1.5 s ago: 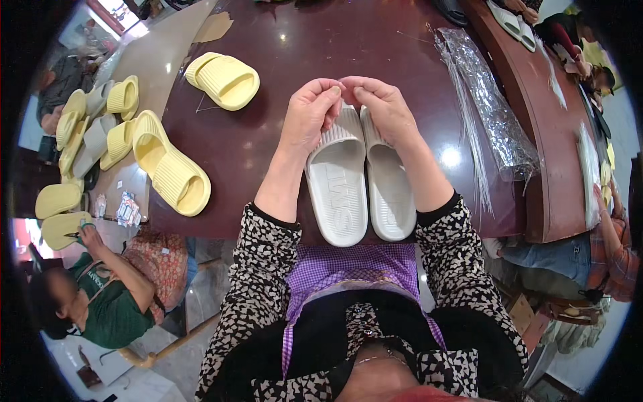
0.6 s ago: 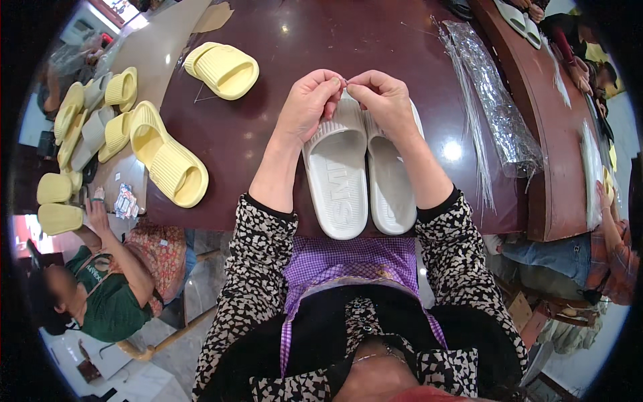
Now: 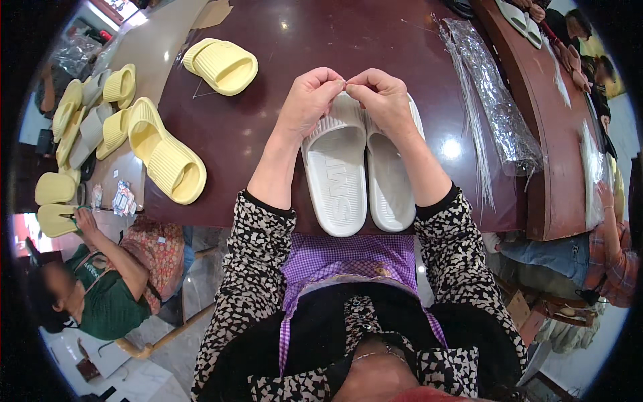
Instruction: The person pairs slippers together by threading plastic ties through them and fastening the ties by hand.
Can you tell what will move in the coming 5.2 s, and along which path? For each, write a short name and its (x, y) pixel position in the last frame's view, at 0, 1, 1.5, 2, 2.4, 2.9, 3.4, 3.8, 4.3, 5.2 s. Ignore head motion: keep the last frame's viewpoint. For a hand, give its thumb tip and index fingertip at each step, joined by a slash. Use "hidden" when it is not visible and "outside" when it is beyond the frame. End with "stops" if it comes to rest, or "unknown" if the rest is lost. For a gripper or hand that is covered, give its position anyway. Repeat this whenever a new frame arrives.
light gray slipper: (336, 169) (345, 154) (552, 115) (562, 121) stops
light gray slipper: (392, 169) (397, 150) (574, 139) (578, 150) stops
yellow slipper: (149, 138) (149, 138) (149, 138) (149, 138) (177, 128) (239, 133) (301, 137) (286, 137) stops
yellow slipper: (174, 168) (174, 168) (174, 168) (174, 168) (240, 153) (360, 169) (374, 143) (343, 142) stops
thin plastic tie: (345, 83) (361, 83) hidden hidden hidden hidden hidden hidden hidden hidden
left hand: (342, 80)/(345, 83) (300, 71)/(299, 64) (250, 97)/(249, 88) (148, 142)/(143, 144) (176, 150)/(180, 142) (207, 147)/(200, 128) (273, 138)/(265, 115) (263, 158)/(252, 135) (298, 167)/(295, 144) (444, 115)/(451, 106)
right hand: (349, 87)/(348, 86) (378, 131)/(390, 134) (586, 102)/(584, 101) (446, 138)/(441, 135) (312, 214)/(310, 172) (418, 176)/(414, 161) (419, 71)/(419, 60) (481, 102)/(483, 99) (471, 112)/(473, 113) (443, 112)/(445, 111)

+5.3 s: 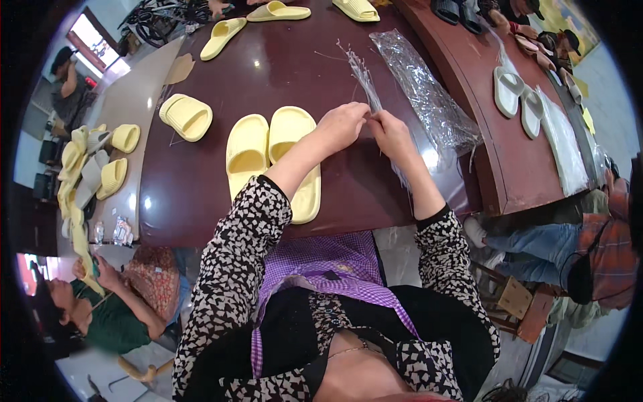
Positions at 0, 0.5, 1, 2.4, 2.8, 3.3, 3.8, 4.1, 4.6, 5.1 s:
bundle of plastic ties: (378, 111) (366, 112) (384, 106) (404, 118) stops
thin plastic tie: hidden (360, 118) (290, 79) (288, 219) (285, 232) (272, 195) (269, 163) (310, 108) (296, 92) (237, 108)
left hand: (362, 119)/(366, 113) (360, 133)/(361, 130) (253, 84)/(253, 83) (280, 232)/(279, 226) (275, 237)/(275, 231) (266, 203)/(265, 199) (265, 163)/(264, 161) (265, 156)/(263, 156) (260, 156)/(258, 154) (268, 155)/(266, 152)
right hand: (371, 120)/(374, 118) (363, 113)/(374, 109) (385, 106)/(389, 108) (302, 220)/(301, 215) (298, 234)/(296, 229) (282, 194)/(284, 191) (277, 162)/(277, 156) (310, 102)/(315, 104) (297, 97)/(304, 98) (239, 111)/(242, 110)

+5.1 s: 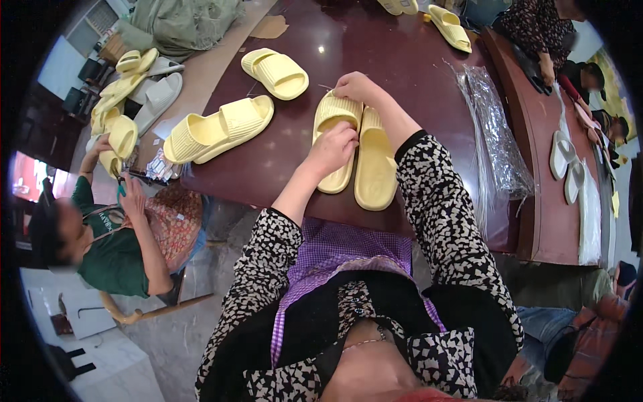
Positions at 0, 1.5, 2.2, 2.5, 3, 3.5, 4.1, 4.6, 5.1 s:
yellow slipper: (336, 141) (346, 163) (348, 164) (347, 165) (345, 165) (345, 165) (349, 169) (406, 157) (539, 149)
yellow slipper: (376, 156) (382, 180) (381, 183) (382, 182) (382, 182) (382, 180) (394, 169) (445, 139) (557, 167)
thin plastic tie: (336, 90) (371, 112) (369, 111) (369, 111) (369, 112) (370, 105) (365, 114) (408, 95) hidden
left hand: (356, 143)/(354, 139) (370, 108)/(372, 106) (364, 106)/(366, 105) (365, 108)/(366, 106) (364, 110)/(366, 108) (361, 107)/(364, 104) (323, 151)/(325, 146) (186, 138)/(167, 138) (188, 134)/(168, 136)
right hand: (334, 94)/(336, 93) (373, 111)/(369, 114) (377, 116)/(377, 122) (378, 116)/(377, 120) (376, 114)/(375, 116) (377, 110)/(375, 109) (371, 168)/(379, 168) (434, 143)/(439, 149) (547, 128)/(548, 124)

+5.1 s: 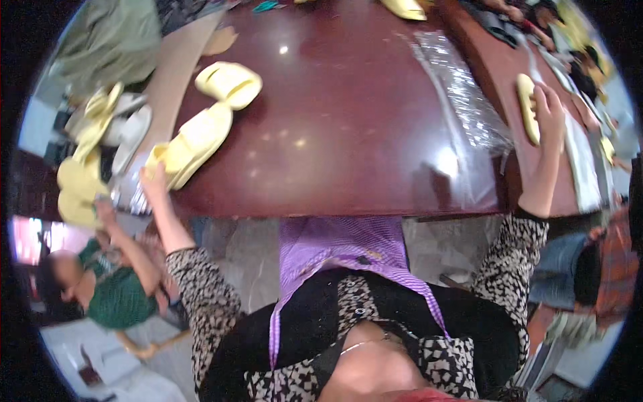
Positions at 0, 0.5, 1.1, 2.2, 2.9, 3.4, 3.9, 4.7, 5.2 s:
yellow slipper: (528, 109) (551, 91) stops
yellow slipper: (551, 126) (576, 111) stops
yellow slipper: (173, 159) (210, 137) (265, 136) (299, 127) stops
yellow slipper: (204, 134) (276, 120) (394, 137) (362, 135) stops
bundle of plastic ties: (450, 116) (450, 116) (450, 116) (466, 99) (441, 79) (438, 86) (455, 84) (464, 105) (464, 105)
thin plastic tie: hidden hidden hidden hidden hidden (432, 86) (356, 62) (358, 154) (360, 202)
left hand: (160, 162)/(142, 168) (196, 147)/(177, 139) (248, 131)/(237, 89) (277, 149)/(276, 126) (425, 81)/(429, 77) (425, 82)/(425, 83) (319, 34)/(318, 33) (351, 151)/(355, 153) (321, 197)/(323, 187)
right hand: (536, 87)/(536, 82) (331, 109)/(325, 107) (421, 66)/(412, 65) (466, 86)/(470, 87) (434, 84)/(435, 84) (442, 84)/(449, 86) (459, 88)/(461, 92) (388, 117)/(379, 100) (400, 171)/(395, 162)

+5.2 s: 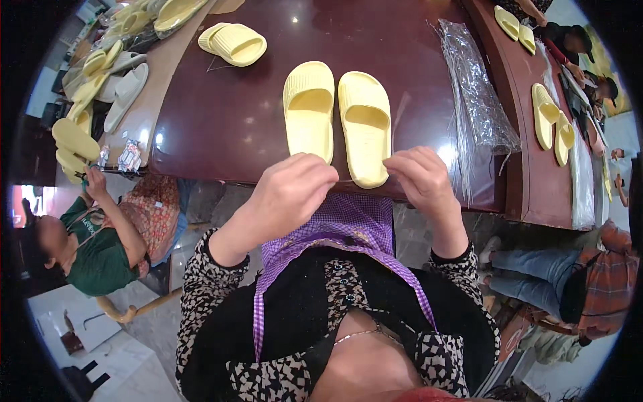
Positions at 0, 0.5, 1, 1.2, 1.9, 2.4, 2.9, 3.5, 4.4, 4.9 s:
thin plastic tie: (358, 191) (356, 197) (347, 200) (343, 186) (376, 89) (377, 74) (382, 70) (385, 68) (385, 69) (379, 70)
left hand: (327, 183)/(330, 175) (325, 198)/(332, 189) (322, 188)/(326, 181) (321, 178)/(323, 173) (332, 130)/(332, 128) (325, 131)/(327, 127) (328, 124)/(329, 121) stops
right hand: (394, 170)/(392, 161) (388, 187)/(386, 179) (375, 190)/(373, 187) (374, 175)/(373, 173) (393, 98)/(391, 94) (368, 86)/(370, 87) (382, 82)/(383, 85) (386, 82)/(386, 85) (387, 81)/(388, 85) (384, 85)/(385, 86)

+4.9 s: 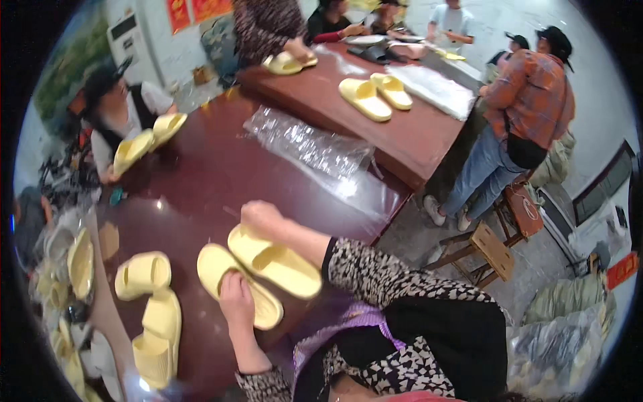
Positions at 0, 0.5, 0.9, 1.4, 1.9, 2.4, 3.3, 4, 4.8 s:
yellow slipper: (238, 285) (238, 285) (238, 285) (238, 285) (248, 285) stops
thin plastic tie: (236, 212) (215, 223) (218, 226) (223, 231) (219, 220) (224, 218) (223, 216) (222, 222) (226, 214)
left hand: (245, 277)/(243, 273) (254, 272)/(250, 268) (250, 272)/(248, 264) (238, 272)/(235, 264) (230, 232)/(228, 225) (231, 233)/(230, 231) (223, 229)/(225, 232) (219, 230)/(223, 232) (222, 219)/(226, 216)
right hand: (250, 218)/(252, 217) (227, 226)/(225, 225) (224, 233)/(221, 232) (232, 229)/(231, 228) (231, 225)/(231, 223) (233, 224)/(233, 222) (231, 223)/(231, 218) (231, 227)/(230, 222) (236, 216)/(232, 214)

